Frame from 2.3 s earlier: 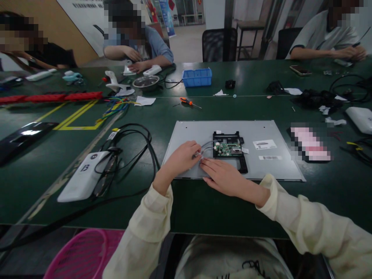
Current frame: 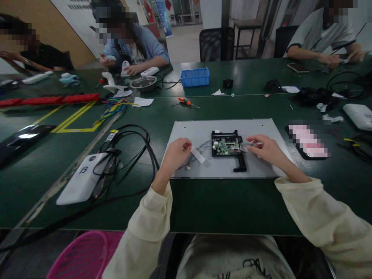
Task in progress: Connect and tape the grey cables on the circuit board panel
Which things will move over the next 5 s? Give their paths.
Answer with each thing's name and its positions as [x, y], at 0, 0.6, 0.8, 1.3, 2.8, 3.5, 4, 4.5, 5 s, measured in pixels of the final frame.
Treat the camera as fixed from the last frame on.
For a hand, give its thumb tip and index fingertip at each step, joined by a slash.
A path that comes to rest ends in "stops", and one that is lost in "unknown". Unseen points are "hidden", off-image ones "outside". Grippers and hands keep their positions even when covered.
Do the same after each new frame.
long white tape strip: [198, 155] [193, 150] [191, 148] [187, 144] stops
short white tape strip: [245, 146] [245, 149] [251, 144] [258, 140] [254, 141] stops
left hand: [190, 148]/[192, 147] [189, 139]/[191, 131] [209, 131]/[212, 127] [218, 131]/[218, 129] [213, 130]/[218, 128] [212, 122]/[217, 122] [215, 128]/[218, 128] stops
right hand: [249, 147]/[246, 141] [248, 147]/[247, 147] [254, 143]/[254, 144] [256, 140]/[252, 135] [236, 161]/[228, 150] [236, 161]/[227, 150] [236, 160]/[227, 150] [253, 143]/[246, 132] [254, 145]/[252, 138]

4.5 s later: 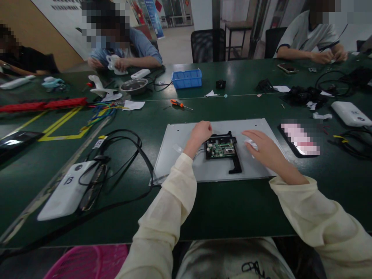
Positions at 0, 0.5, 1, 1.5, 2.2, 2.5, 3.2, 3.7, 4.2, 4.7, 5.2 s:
long white tape strip: [178, 149] [178, 149] [178, 149] [178, 149] [178, 149] [178, 149] [178, 149] [178, 149] [178, 149] [182, 152] [186, 152]
short white tape strip: [248, 143] [248, 143] [248, 144] [242, 144] [238, 148] [238, 149] [237, 149] [237, 147] [238, 151] stops
left hand: [209, 132]/[211, 132] [208, 131]/[211, 131] [208, 127]/[211, 126] [216, 128]/[220, 128] [228, 148]/[237, 148] [228, 148]/[240, 150] [229, 149]/[238, 153] [225, 144]/[236, 147] [195, 138]/[199, 134] [178, 145]/[176, 140] [178, 143]/[181, 142]
right hand: [247, 144]/[240, 133] [248, 146]/[247, 139] [249, 145]/[245, 141] [246, 144]/[244, 143] [241, 148]/[238, 144] [242, 148]/[238, 144] [240, 150]/[236, 148] [241, 147]/[238, 147] [241, 148]/[236, 147] stops

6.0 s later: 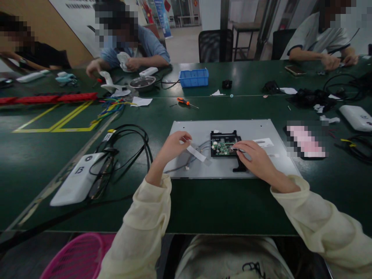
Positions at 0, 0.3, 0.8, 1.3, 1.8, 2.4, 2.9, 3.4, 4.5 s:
long white tape strip: [196, 153] [199, 156] [201, 158] [199, 157] [199, 156] [196, 154] [198, 155] [192, 144] hidden
left hand: [190, 142]/[192, 141] [197, 150]/[198, 150] [199, 159]/[197, 152] [198, 154]/[197, 153] [194, 152]/[196, 151] [189, 146]/[191, 146] [196, 145]/[196, 145] [183, 138]/[186, 138] [209, 128]/[212, 125]
right hand: [239, 154]/[233, 148] [238, 155]/[231, 149] [211, 172]/[205, 159] [204, 176]/[199, 168] [206, 174]/[201, 170] [206, 176]/[202, 175] [206, 177]/[200, 176] [242, 147]/[239, 141] [234, 156]/[228, 146]

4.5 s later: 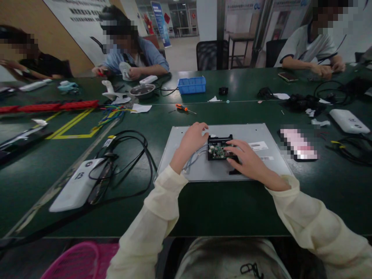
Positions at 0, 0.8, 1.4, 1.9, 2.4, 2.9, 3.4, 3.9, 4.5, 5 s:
left hand: [206, 133]/[209, 130] [212, 136]/[214, 134] [210, 134]/[215, 134] [207, 130]/[211, 130] [204, 133]/[209, 132] [203, 131]/[207, 130] [206, 135]/[208, 132] [204, 130]/[206, 132] [213, 134]/[214, 136] [215, 135]/[216, 136]
right hand: [230, 160]/[224, 150] [224, 167]/[218, 156] [225, 166]/[218, 156] [225, 167]/[218, 156] [248, 145]/[245, 138] [249, 147]/[246, 145] [248, 147]/[245, 145] [246, 148]/[243, 148] [248, 147]/[244, 146] [249, 148]/[246, 144]

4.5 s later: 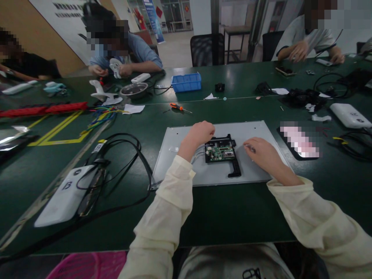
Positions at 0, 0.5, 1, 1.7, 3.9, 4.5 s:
long white tape strip: [174, 149] [174, 149] [174, 149] [174, 149] [183, 150] [185, 151]
short white tape strip: hidden [247, 147] [247, 147] [238, 152] stops
left hand: [210, 134]/[211, 136] [212, 136]/[213, 137] [210, 136]/[212, 134] [228, 144]/[238, 148] [181, 146]/[175, 144] [178, 149]/[178, 147]
right hand: [247, 147]/[244, 146] [249, 148]/[245, 144] [252, 147]/[247, 146] [240, 150]/[241, 149] [242, 149]/[237, 148] [242, 150]/[236, 149]

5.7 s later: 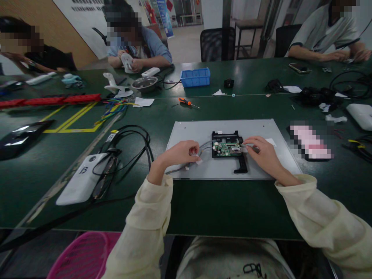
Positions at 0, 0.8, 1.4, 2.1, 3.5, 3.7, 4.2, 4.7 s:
long white tape strip: [198, 160] [198, 160] [197, 157] [201, 149] [180, 146] stops
short white tape strip: [244, 149] [244, 149] [244, 149] [244, 149] [244, 147] [243, 148] [245, 151] [256, 142]
small white tape piece: [220, 133] [220, 133] [220, 133] [220, 133] [217, 126] [219, 126] [222, 128] [218, 126]
left hand: [200, 159]/[197, 156] [201, 163]/[196, 157] [199, 145]/[197, 148] [197, 155]/[204, 151] [219, 128]/[219, 125] [221, 131]/[220, 128] [222, 131]/[221, 133] [219, 129]/[219, 127]
right hand: [248, 147]/[242, 145] [248, 148]/[242, 146] [249, 148]/[243, 146] [249, 148]/[243, 146] [245, 150]/[247, 149] [246, 149]/[247, 150] [246, 149]/[246, 150] [257, 139]/[256, 138]

